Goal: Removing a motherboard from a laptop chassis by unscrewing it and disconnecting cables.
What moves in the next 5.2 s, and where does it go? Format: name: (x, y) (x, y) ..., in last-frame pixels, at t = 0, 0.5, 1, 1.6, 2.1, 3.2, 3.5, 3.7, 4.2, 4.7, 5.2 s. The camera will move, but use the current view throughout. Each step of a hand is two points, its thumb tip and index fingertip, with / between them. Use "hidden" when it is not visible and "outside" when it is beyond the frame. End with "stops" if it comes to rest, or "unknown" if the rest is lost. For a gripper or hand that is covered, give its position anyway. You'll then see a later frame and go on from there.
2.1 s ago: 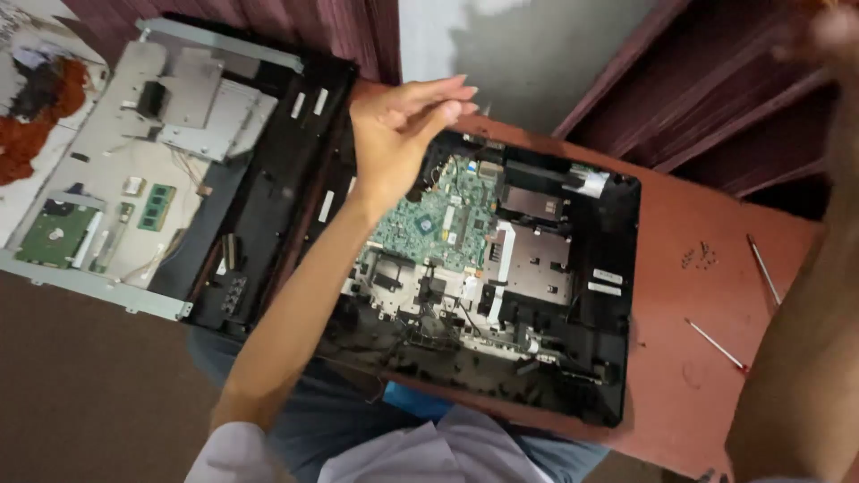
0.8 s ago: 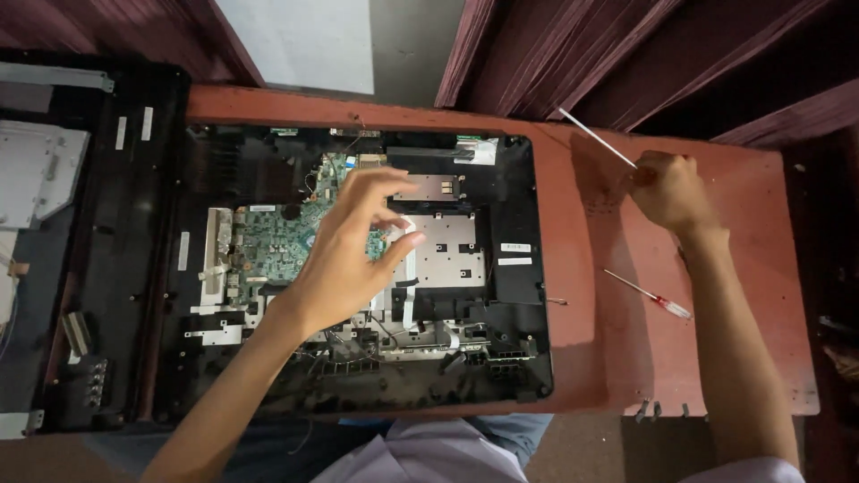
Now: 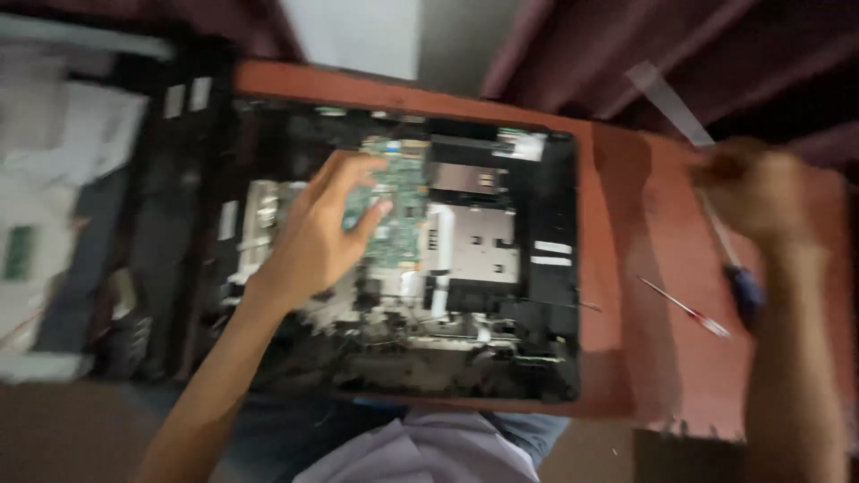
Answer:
long screwdriver with orange handle: (701, 140) (542, 174) (523, 185) (496, 197) (456, 169) (425, 188) (425, 184) (423, 181) (423, 183) stops
left hand: (386, 205)/(386, 166) (306, 270)/(320, 162) (315, 278)/(335, 166) (311, 271)/(326, 168) (306, 273)/(330, 168) (305, 268)/(329, 158) (305, 271)/(327, 164) (305, 270)/(327, 164) (304, 271)/(325, 163) (305, 272)/(325, 170) (307, 271)/(328, 175)
right hand: (700, 172)/(702, 152) (530, 206)/(535, 205) (511, 228)/(509, 204) (483, 240)/(485, 228) (436, 217)/(454, 209) (418, 213)/(430, 207) (419, 210)/(430, 206) (424, 212)/(435, 208) (431, 211)/(440, 208) stops

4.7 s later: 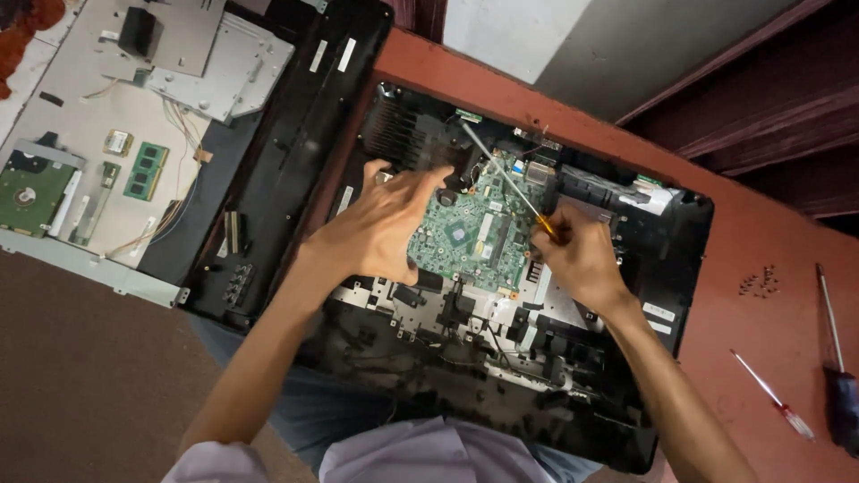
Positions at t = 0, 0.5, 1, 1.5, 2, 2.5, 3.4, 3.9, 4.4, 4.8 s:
long screwdriver with orange handle: (532, 208) (530, 208) (532, 212) (532, 215) (458, 184) (413, 161) (408, 157) (407, 157) (491, 148) (405, 150)
left hand: (405, 272)/(450, 176) (406, 271)/(450, 180) (405, 272)/(452, 176) (401, 267)/(448, 163) (380, 237)/(395, 202) (375, 232)/(391, 199) (378, 199)/(355, 136) (383, 201)/(353, 140) (396, 220)/(408, 207) (390, 215)/(399, 210)
right hand: (532, 237)/(538, 238) (537, 233)/(541, 236) (538, 235)/(539, 238) (541, 239)/(546, 236) (439, 197)/(440, 209) (426, 195)/(426, 189) (421, 205)/(427, 203) (424, 195)/(423, 185) (517, 144)/(525, 94) (404, 152)/(414, 93)

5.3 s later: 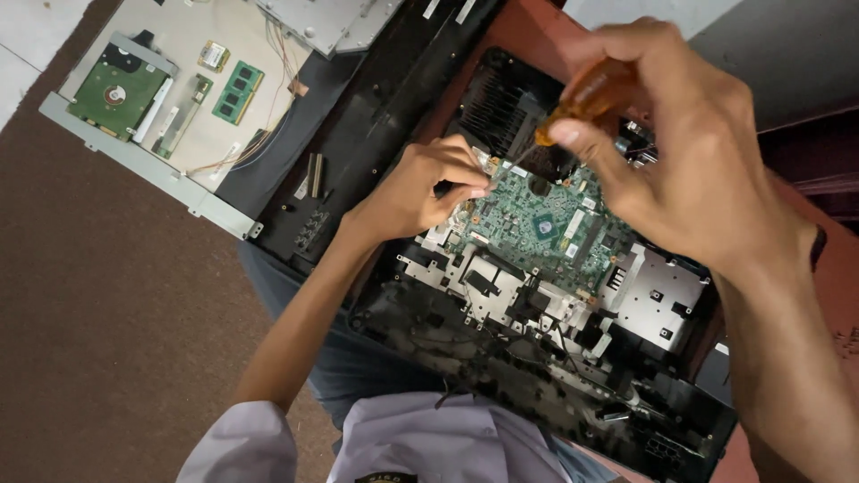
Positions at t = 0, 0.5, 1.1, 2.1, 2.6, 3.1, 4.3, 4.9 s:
long screwdriver with orange handle: (561, 121) (516, 177) (516, 163) (551, 156) (539, 163) (545, 158) outside (828, 350)
left hand: (487, 195)/(493, 192) (498, 202)/(522, 122) (546, 194)/(561, 147) (556, 189)/(552, 133) (557, 169)/(543, 136) (540, 170)/(545, 126) (653, 266)/(683, 245) (757, 358)/(829, 388)
right hand: (560, 123)/(579, 49) (533, 162)/(494, 121) (560, 147)/(497, 134) (567, 162)/(512, 124) (559, 143)/(533, 124) (554, 182)/(497, 125) (823, 352)/outside (720, 341)/(723, 337)

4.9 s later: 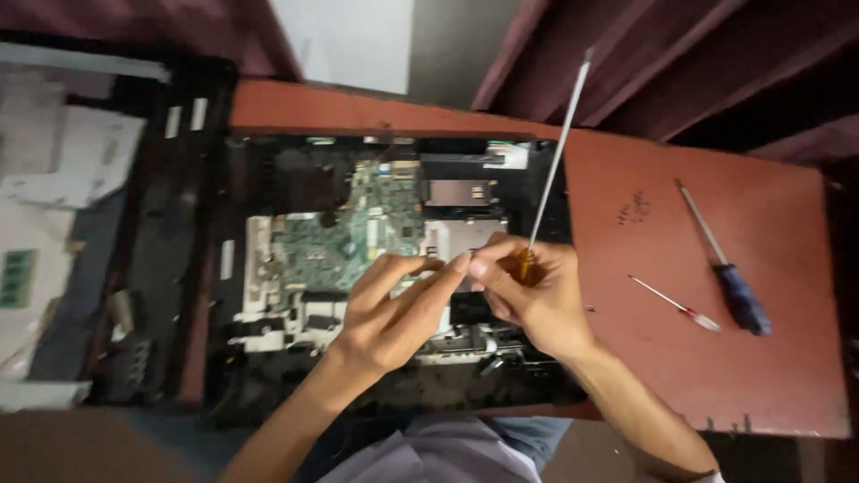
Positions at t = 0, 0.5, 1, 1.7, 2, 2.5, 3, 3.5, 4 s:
long screwdriver with orange handle: (536, 231) (673, 164) (655, 179) (635, 179) (698, 156) (674, 183) (750, 220) (735, 222) (737, 218)
left hand: (447, 266)/(474, 263) (442, 366)/(445, 337) (414, 362)/(421, 344) (282, 306)/(277, 255) (269, 311)/(252, 265) (256, 308)/(247, 276) (238, 318)/(230, 278) stops
right hand: (472, 264)/(473, 261) (662, 187)/(660, 193) (649, 192)/(665, 210) (628, 206)/(629, 192) (656, 192)/(661, 184) (660, 196)/(658, 201) (782, 228)/(761, 219) (770, 235)/(751, 223) (769, 233)/(750, 219)

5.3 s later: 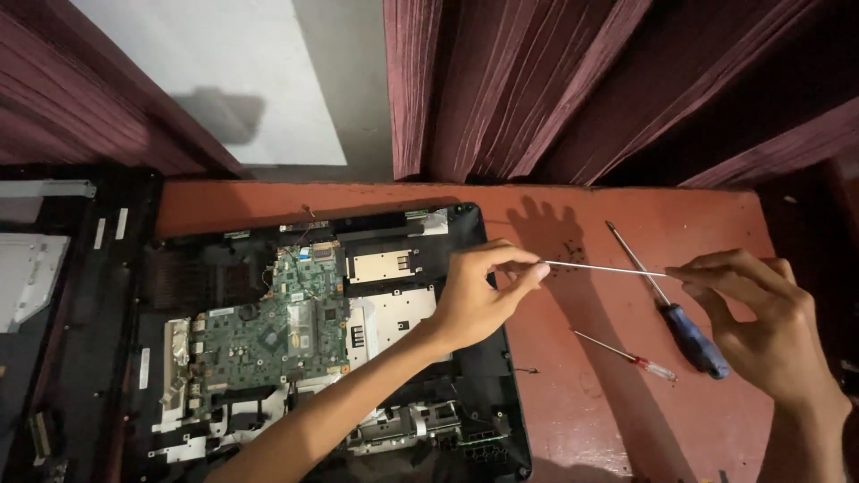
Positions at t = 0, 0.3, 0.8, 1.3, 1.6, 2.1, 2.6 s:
long screwdriver with orange handle: (655, 274) (680, 252) (691, 261) (709, 274) (701, 272) stops
left hand: (545, 270)/(546, 266) (542, 260)/(548, 264) (537, 263)/(545, 266) (536, 257)/(548, 259) (541, 257)/(557, 256) (552, 259)/(565, 248) (588, 248)/(592, 240)
right hand: (693, 284)/(678, 280) (712, 263)/(699, 250) (722, 270)/(706, 260) (744, 285)/(728, 276) (737, 275)/(715, 275) (746, 281)/(723, 273) (732, 273)/(720, 269)

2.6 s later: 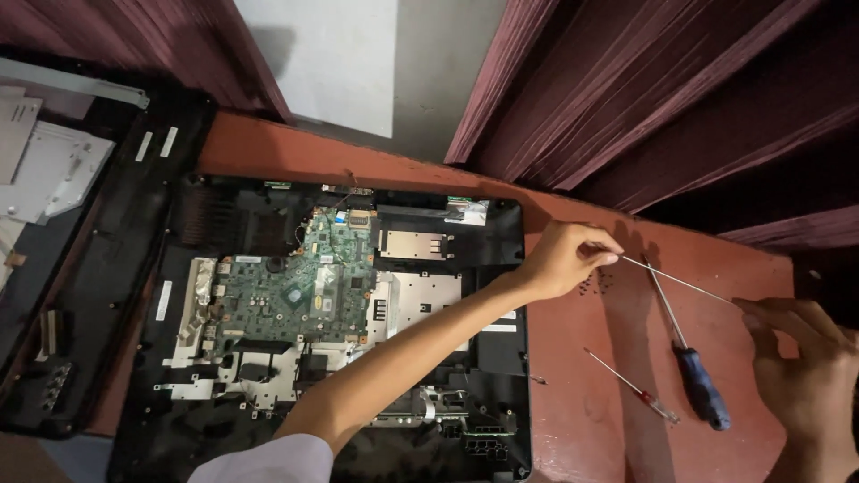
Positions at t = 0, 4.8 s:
long screwdriver with orange handle: (725, 299) (652, 252)
left hand: (618, 259)/(623, 253) (355, 473)/(399, 452)
right hand: (751, 310)/(741, 303) (629, 262)/(631, 250)

